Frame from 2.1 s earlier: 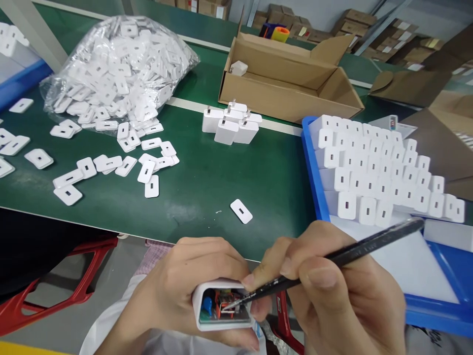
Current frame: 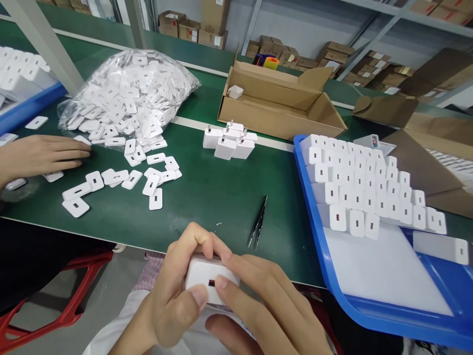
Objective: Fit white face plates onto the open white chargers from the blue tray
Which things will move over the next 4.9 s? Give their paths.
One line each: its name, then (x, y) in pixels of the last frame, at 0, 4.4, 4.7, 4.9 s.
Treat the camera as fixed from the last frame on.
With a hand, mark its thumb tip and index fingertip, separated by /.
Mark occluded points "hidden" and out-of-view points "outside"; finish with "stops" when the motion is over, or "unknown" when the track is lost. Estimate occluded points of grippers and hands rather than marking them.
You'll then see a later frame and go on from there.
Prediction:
white charger: (211, 279) (428, 235) stops
white charger: (243, 148) (243, 148) (248, 150) (240, 160)
right hand: (222, 304)/(217, 290) (328, 201)/(337, 175) (245, 156)/(243, 141) (238, 155)/(241, 155)

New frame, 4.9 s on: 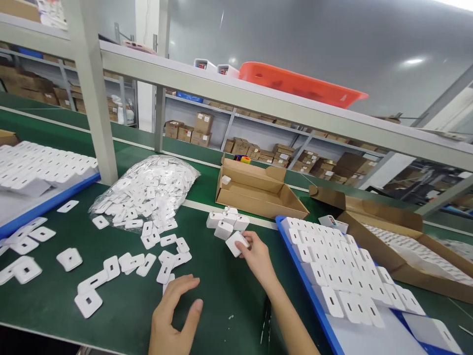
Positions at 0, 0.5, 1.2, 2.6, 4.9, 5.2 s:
white charger: (236, 244) (129, 324) (239, 348) outside (281, 346) (279, 337)
white face plate: (169, 284) (167, 287) (251, 340) (277, 344) outside (273, 351)
left hand: (196, 291)/(198, 282) (154, 297)/(135, 287) (230, 349)/(235, 342) outside (269, 331)/(265, 326) (268, 323)/(261, 315)
right hand: (235, 239)/(236, 237) (158, 292)/(168, 275) (234, 350)/(226, 327) (282, 346)/(271, 332) outside outside/(276, 345)

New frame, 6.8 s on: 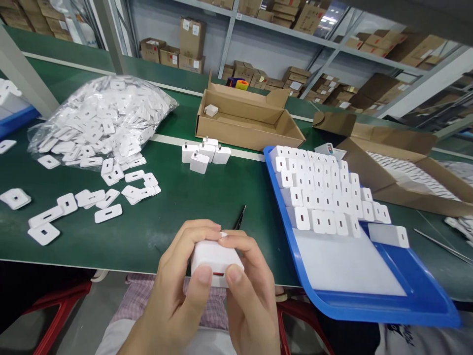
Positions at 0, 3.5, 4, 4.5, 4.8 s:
white charger: (217, 262) (379, 239) hidden hidden hidden
white charger: (199, 163) (199, 163) (204, 162) (166, 191) (117, 229)
white face plate: (150, 180) (150, 180) (150, 180) (150, 180) (159, 178)
right hand: (233, 264)/(223, 249) (380, 253)/(374, 246) (204, 178)/(203, 161) (158, 203)/(149, 214) (156, 198)/(146, 192)

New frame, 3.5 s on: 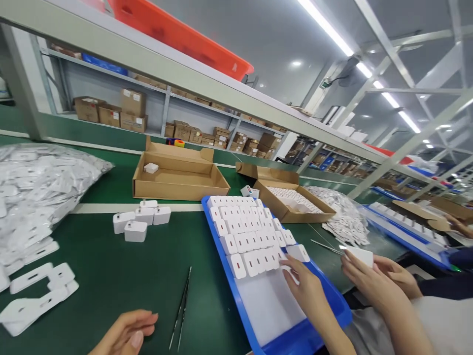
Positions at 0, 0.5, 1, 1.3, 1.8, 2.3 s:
white charger: (135, 232) (135, 228) (73, 292) outside outside outside
white face plate: (61, 275) (61, 275) (61, 275) (72, 264) (94, 260) (94, 260)
right hand: (285, 271)/(282, 265) (136, 245)/(135, 225) (61, 309)/(43, 334) (62, 297)/(44, 293) outside outside

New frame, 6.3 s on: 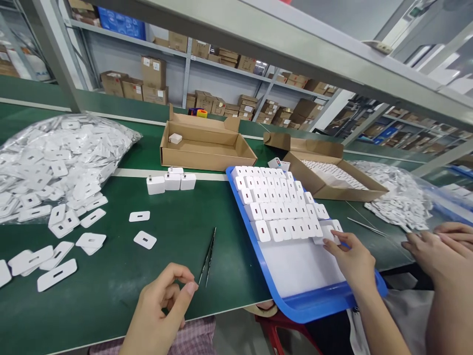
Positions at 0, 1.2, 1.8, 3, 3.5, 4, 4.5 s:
white charger: (188, 181) (185, 179) (79, 281) (171, 295) (176, 294) (182, 308) (171, 312)
white face plate: (145, 240) (145, 240) (137, 232) (188, 290) (185, 267) (193, 283) (180, 298)
left hand: (191, 274)/(190, 287) (144, 269)/(151, 278) (100, 269)/(81, 257) (163, 296)/(173, 288) (180, 300)/(179, 277) (198, 323)/(190, 302) (195, 328)/(185, 309)
right hand: (324, 238)/(329, 234) (187, 183)/(184, 161) (120, 247)/(123, 238) (172, 293)/(162, 293) (184, 279)/(169, 280) (192, 286)/(181, 287) (183, 302)/(166, 306)

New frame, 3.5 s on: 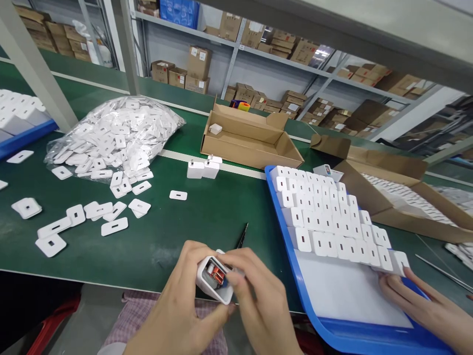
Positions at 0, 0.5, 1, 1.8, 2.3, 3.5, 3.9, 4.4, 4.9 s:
white charger: (215, 279) (216, 293) (208, 293) (211, 294) (221, 297) (212, 305) (208, 299) (218, 278) (218, 275)
white face plate: (224, 256) (232, 274) (216, 283) (211, 302) (221, 304) (215, 309) (212, 312) (222, 289) (219, 286)
left hand: (217, 285)/(222, 264) (236, 313)/(226, 291) (233, 318)/(224, 296) (204, 292)/(213, 285) (224, 322)/(223, 285) (209, 341)/(214, 298) (196, 293)/(203, 284) (215, 274)/(212, 261) (214, 271)/(217, 259)
right hand: (229, 268)/(214, 263) (235, 277)/(229, 274) (229, 289)/(216, 287) (226, 324)/(229, 265) (227, 322)/(215, 284) (214, 325)/(210, 288) (227, 301)/(207, 283) (234, 276)/(216, 272) (224, 282)/(214, 268)

